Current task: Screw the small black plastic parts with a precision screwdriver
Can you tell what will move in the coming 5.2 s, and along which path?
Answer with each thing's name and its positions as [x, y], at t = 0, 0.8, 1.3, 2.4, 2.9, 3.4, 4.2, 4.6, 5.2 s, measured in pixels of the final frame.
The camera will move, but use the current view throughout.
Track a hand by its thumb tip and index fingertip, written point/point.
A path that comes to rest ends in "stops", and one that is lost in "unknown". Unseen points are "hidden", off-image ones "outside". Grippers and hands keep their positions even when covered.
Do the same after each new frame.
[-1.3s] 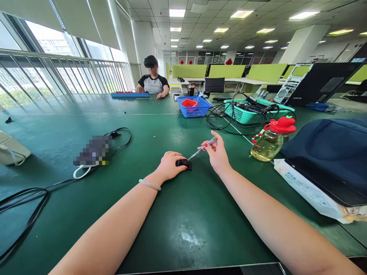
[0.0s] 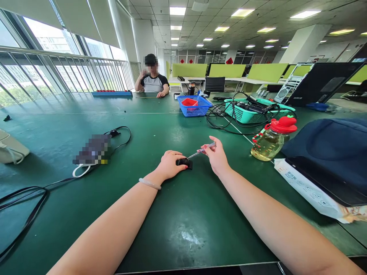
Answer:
silver precision screwdriver: [203, 150] [204, 150] [204, 150] [202, 150] [204, 150] [206, 150] [202, 150] [197, 159] [193, 171]
left hand: [186, 166]/[187, 159] [187, 166]/[188, 159] [187, 166]/[188, 159] [187, 166]/[186, 159] [187, 166]/[187, 158] [188, 166]/[188, 159] [185, 162]/[183, 157] [183, 160]/[181, 155] [181, 160]/[180, 154]
right hand: [203, 144]/[208, 137] [205, 144]/[210, 137] [205, 144]/[211, 138] [203, 142]/[206, 140] [204, 142]/[207, 139] [207, 140]/[210, 140] [202, 145]/[204, 146] [190, 159]/[190, 163] [185, 169]/[189, 174]

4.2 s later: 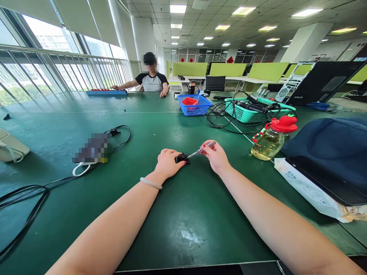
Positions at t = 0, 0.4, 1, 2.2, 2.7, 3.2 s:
silver precision screwdriver: [202, 150] [197, 158] [193, 171] [195, 168] [197, 154] [202, 152]
right hand: [202, 144]/[205, 145] [190, 159]/[191, 163] [185, 168]/[189, 173] [187, 165]/[190, 170] [193, 153]/[191, 156] [198, 147]/[199, 153]

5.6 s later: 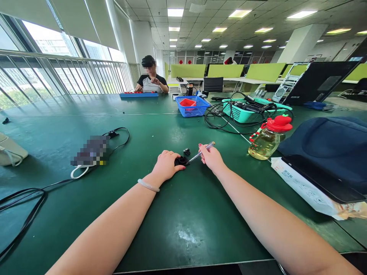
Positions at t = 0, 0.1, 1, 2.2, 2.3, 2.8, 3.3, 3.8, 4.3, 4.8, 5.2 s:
silver precision screwdriver: [202, 152] [201, 152] [193, 166] [195, 155] [197, 156] [196, 154] [203, 152] [201, 154] [202, 146] [199, 150] [199, 150]
left hand: [184, 167]/[181, 159] [185, 167]/[180, 158] [183, 166]/[180, 159] [185, 167]/[180, 160] [185, 167]/[180, 160] [185, 166]/[180, 160] [185, 164]/[181, 160] [185, 162]/[181, 158] [176, 154]/[175, 149] [183, 160]/[182, 150] [185, 160]/[182, 159]
right hand: [198, 142]/[200, 152] [197, 144]/[199, 154] [186, 165]/[187, 169] [190, 149]/[194, 158] [192, 147]/[195, 156] [191, 151]/[193, 158] [200, 144]/[200, 154] [197, 147]/[197, 156] [198, 146]/[198, 146] [197, 146]/[196, 150] [196, 146]/[196, 151]

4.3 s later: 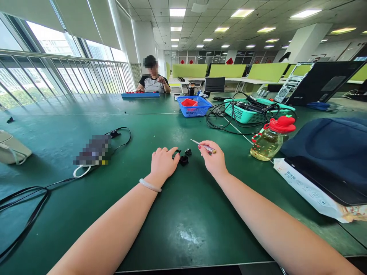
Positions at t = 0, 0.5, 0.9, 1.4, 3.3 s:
silver precision screwdriver: [204, 146] [201, 150] [200, 151] [203, 152] [207, 153]
small black hinged plastic part: [183, 158] [185, 156] [185, 156] [182, 161] [71, 193]
left hand: [178, 154]/[177, 149] [185, 160]/[183, 150] [187, 161]/[183, 159] [187, 165]/[187, 156] [67, 181]/[63, 181]
right hand: [200, 146]/[199, 146] [198, 146]/[198, 150] [197, 146]/[197, 151] [203, 141]/[202, 151] [207, 142]/[206, 150]

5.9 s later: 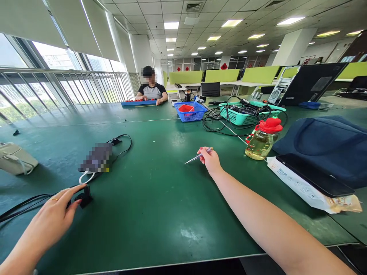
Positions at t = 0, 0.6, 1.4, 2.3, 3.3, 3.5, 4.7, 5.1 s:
silver precision screwdriver: [199, 156] [199, 156] [198, 155] [198, 154] [194, 161] [194, 161] [189, 173] [190, 173]
small black hinged plastic part: [83, 197] [83, 197] [107, 189] [178, 163] stops
left hand: [79, 197]/[84, 185] [81, 200]/[85, 185] [108, 193]/[110, 183] [178, 166]/[181, 154] [177, 166]/[177, 160] stops
right hand: [198, 146]/[199, 154] [197, 147]/[198, 154] [197, 146]/[198, 154] [198, 145]/[198, 153] [191, 158]/[191, 165] [190, 160]/[190, 166] [180, 176]/[185, 176] [180, 175]/[186, 177]

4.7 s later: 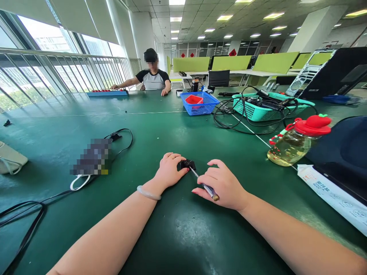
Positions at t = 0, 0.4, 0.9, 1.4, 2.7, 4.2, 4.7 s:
right hand: [194, 189]/[199, 187] [194, 188]/[199, 188] [194, 186]/[199, 188] [194, 185]/[200, 188] [198, 181]/[201, 186] stops

